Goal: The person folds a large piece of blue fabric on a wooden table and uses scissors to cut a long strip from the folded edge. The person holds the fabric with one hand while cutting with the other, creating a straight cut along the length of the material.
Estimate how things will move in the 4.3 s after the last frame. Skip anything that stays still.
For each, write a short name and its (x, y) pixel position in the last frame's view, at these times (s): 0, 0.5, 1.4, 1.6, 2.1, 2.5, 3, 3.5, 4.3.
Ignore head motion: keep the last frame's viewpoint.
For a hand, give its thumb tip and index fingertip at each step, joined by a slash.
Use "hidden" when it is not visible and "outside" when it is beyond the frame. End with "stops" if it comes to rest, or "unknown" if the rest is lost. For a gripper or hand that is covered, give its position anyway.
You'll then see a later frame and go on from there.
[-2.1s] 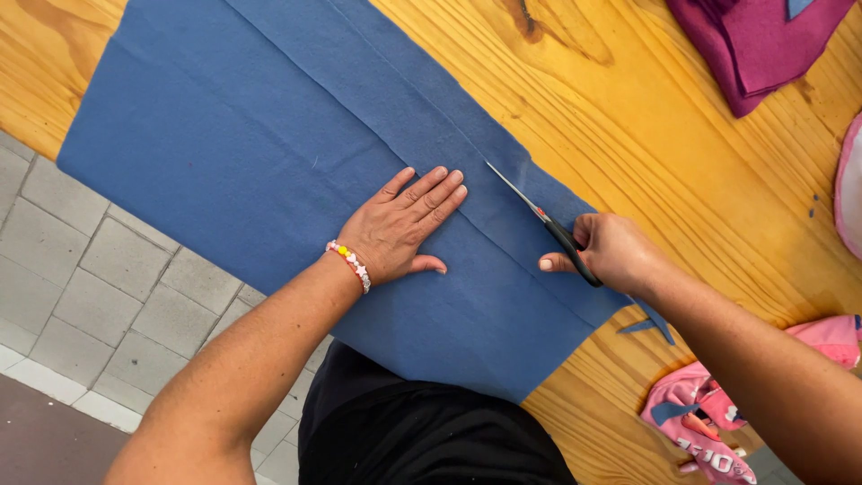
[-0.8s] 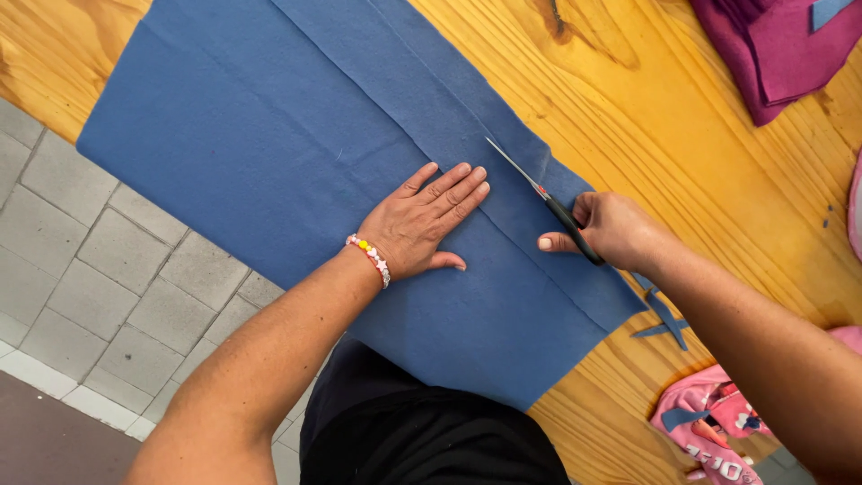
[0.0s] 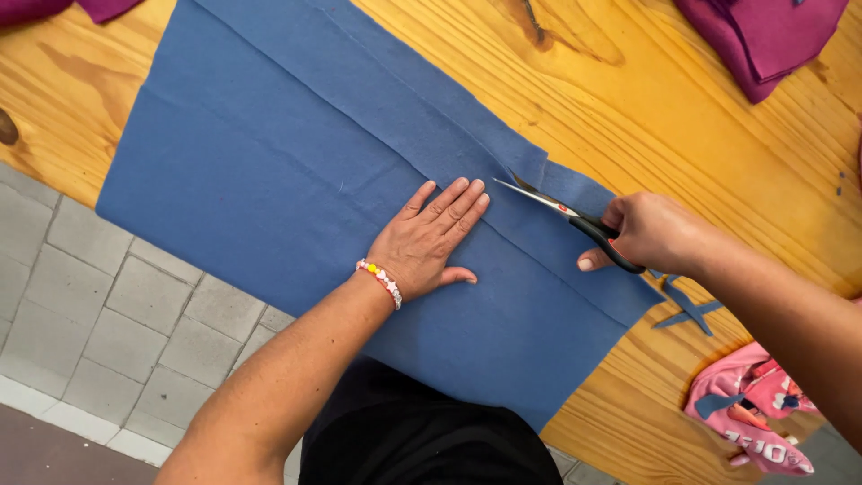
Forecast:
black-handled scissors: (571, 216) (547, 213) (538, 208) (539, 209) (530, 200) (524, 191) (521, 190) (515, 184) (501, 172)
left hand: (477, 282)/(487, 200) (473, 287)/(485, 200) (473, 285)/(485, 200) (473, 285)/(486, 201) (472, 285)/(485, 199) (472, 284)/(485, 199) (460, 285)/(475, 188) (406, 232)/(412, 130) (406, 230)/(412, 129)
right hand: (577, 269)/(616, 250) (543, 259)/(579, 254) (535, 255)/(572, 252) (536, 255)/(572, 251) (527, 245)/(565, 241) (518, 235)/(560, 232) (518, 233)/(556, 228) (516, 230)/(554, 227) (497, 217)/(538, 211)

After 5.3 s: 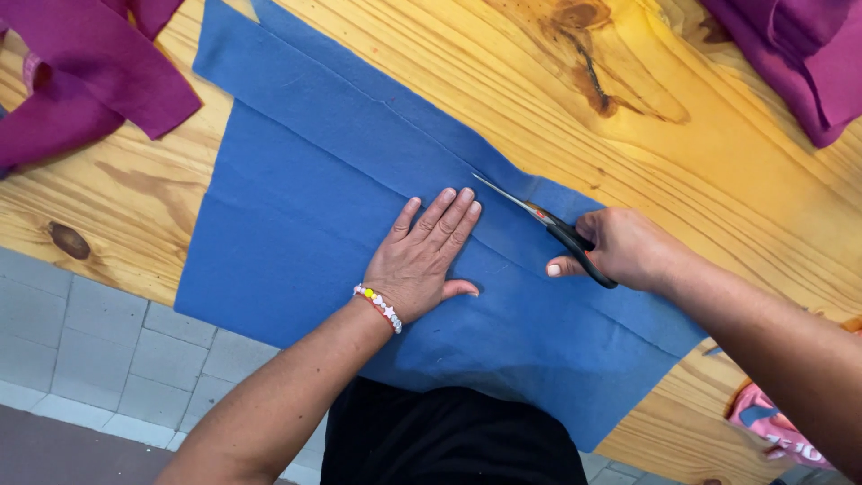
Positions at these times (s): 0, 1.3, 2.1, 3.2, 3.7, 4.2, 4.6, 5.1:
black-handled scissors: (548, 221) (530, 207) (517, 198) (495, 185) (486, 179) (477, 169) (471, 164) (457, 158)
right hand: (546, 270)/(587, 263) (530, 257)/(571, 248) (518, 246)/(559, 240) (494, 235)/(540, 224) (483, 224)/(528, 214) (490, 216)/(518, 210) (493, 208)/(511, 205) (476, 204)/(499, 200)

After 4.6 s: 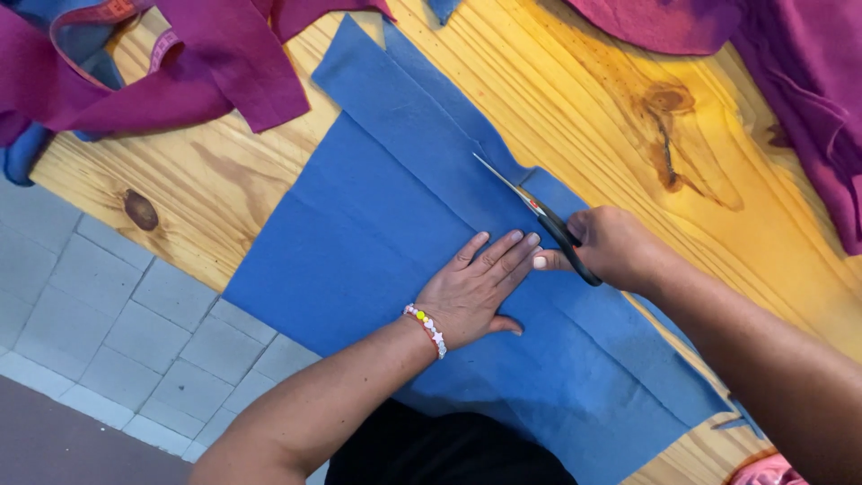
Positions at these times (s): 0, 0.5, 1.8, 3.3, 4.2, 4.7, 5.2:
black-handled scissors: (541, 212) (532, 204) (521, 185) (499, 160) (487, 147) (474, 136) (465, 129)
left hand: (520, 332)/(539, 251) (522, 333)/(538, 251) (424, 213)/(378, 108) (421, 205)/(371, 103) stops
right hand: (556, 256)/(572, 257) (543, 250)/(565, 250) (514, 232)/(567, 237) (493, 212)/(542, 210) (484, 194)/(528, 199) (472, 186)/(514, 192) (464, 179)/(504, 189)

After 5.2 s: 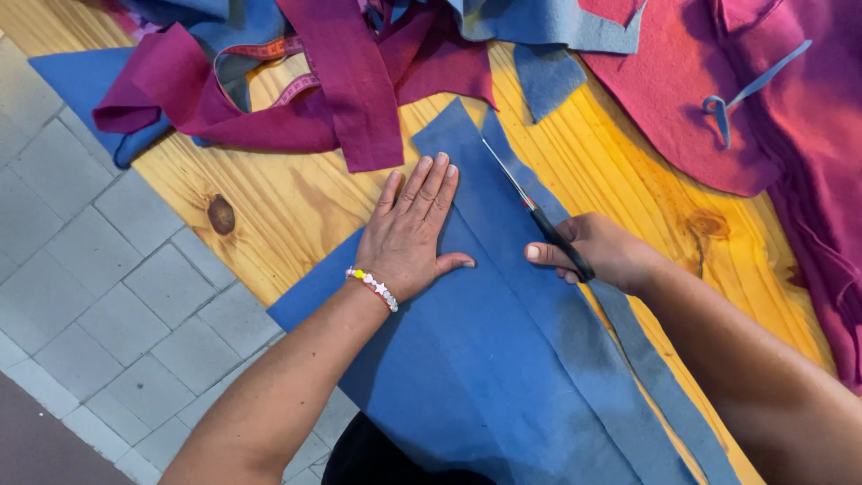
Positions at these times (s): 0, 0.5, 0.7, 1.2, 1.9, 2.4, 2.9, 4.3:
black-handled scissors: (535, 210) (528, 203) (524, 197) (519, 189) (514, 181) (511, 176) (524, 192) (515, 175)
right hand: (525, 252)/(558, 270) (517, 245)/(551, 262) (515, 238)/(547, 256) (511, 227)/(537, 245) (503, 222)/(534, 239) (502, 215)/(531, 230) (515, 235)/(551, 248) (503, 215)/(532, 231)

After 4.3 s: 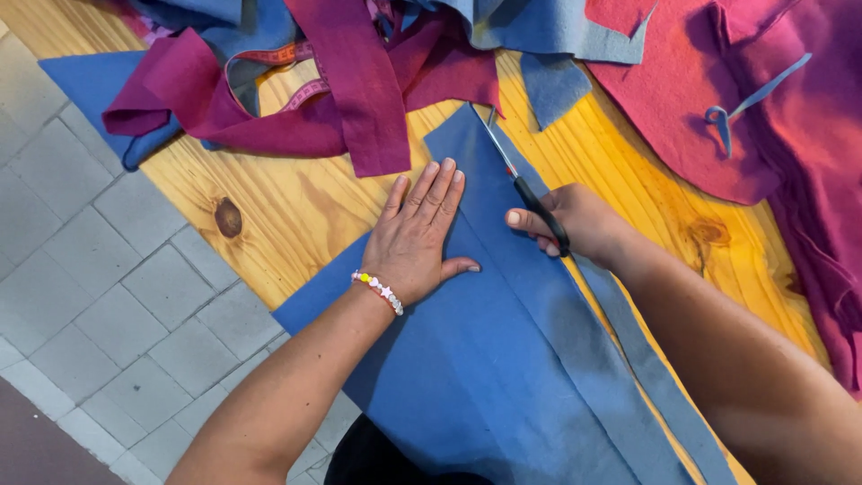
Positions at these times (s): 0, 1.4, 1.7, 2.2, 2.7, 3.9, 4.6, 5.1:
black-handled scissors: (519, 181) outside outside outside outside outside outside outside
left hand: (478, 270)/(460, 175) (514, 359)/(518, 265) (526, 401)/(533, 306) outside outside outside outside outside
right hand: (506, 219)/(535, 236) outside outside outside outside outside outside outside

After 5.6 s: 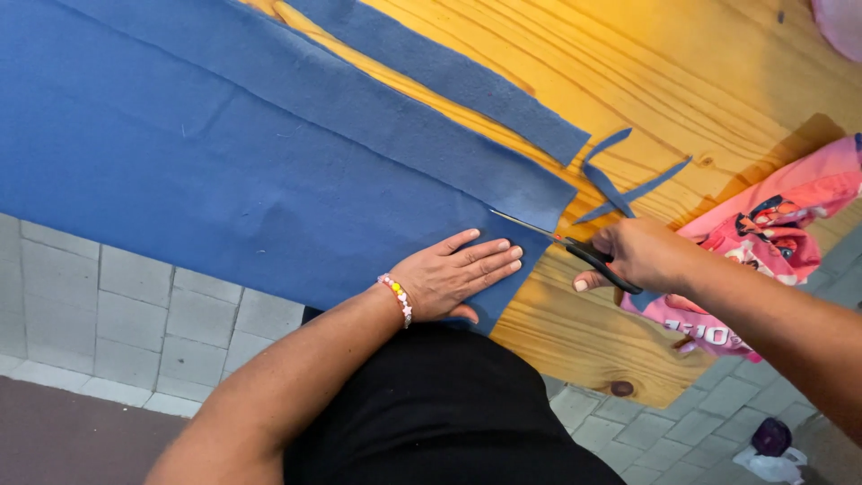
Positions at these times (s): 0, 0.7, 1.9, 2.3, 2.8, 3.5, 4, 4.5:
black-handled scissors: (566, 244) (552, 237) (534, 226) (531, 221) (524, 217) (508, 213) (499, 207) (490, 201)
right hand: (576, 289)/(609, 272) (560, 285)/(592, 266) (542, 274)/(579, 255) (547, 270)/(577, 253) (534, 266)/(569, 249) (520, 264)/(556, 245) (509, 254)/(547, 238) (500, 249)/(538, 233)

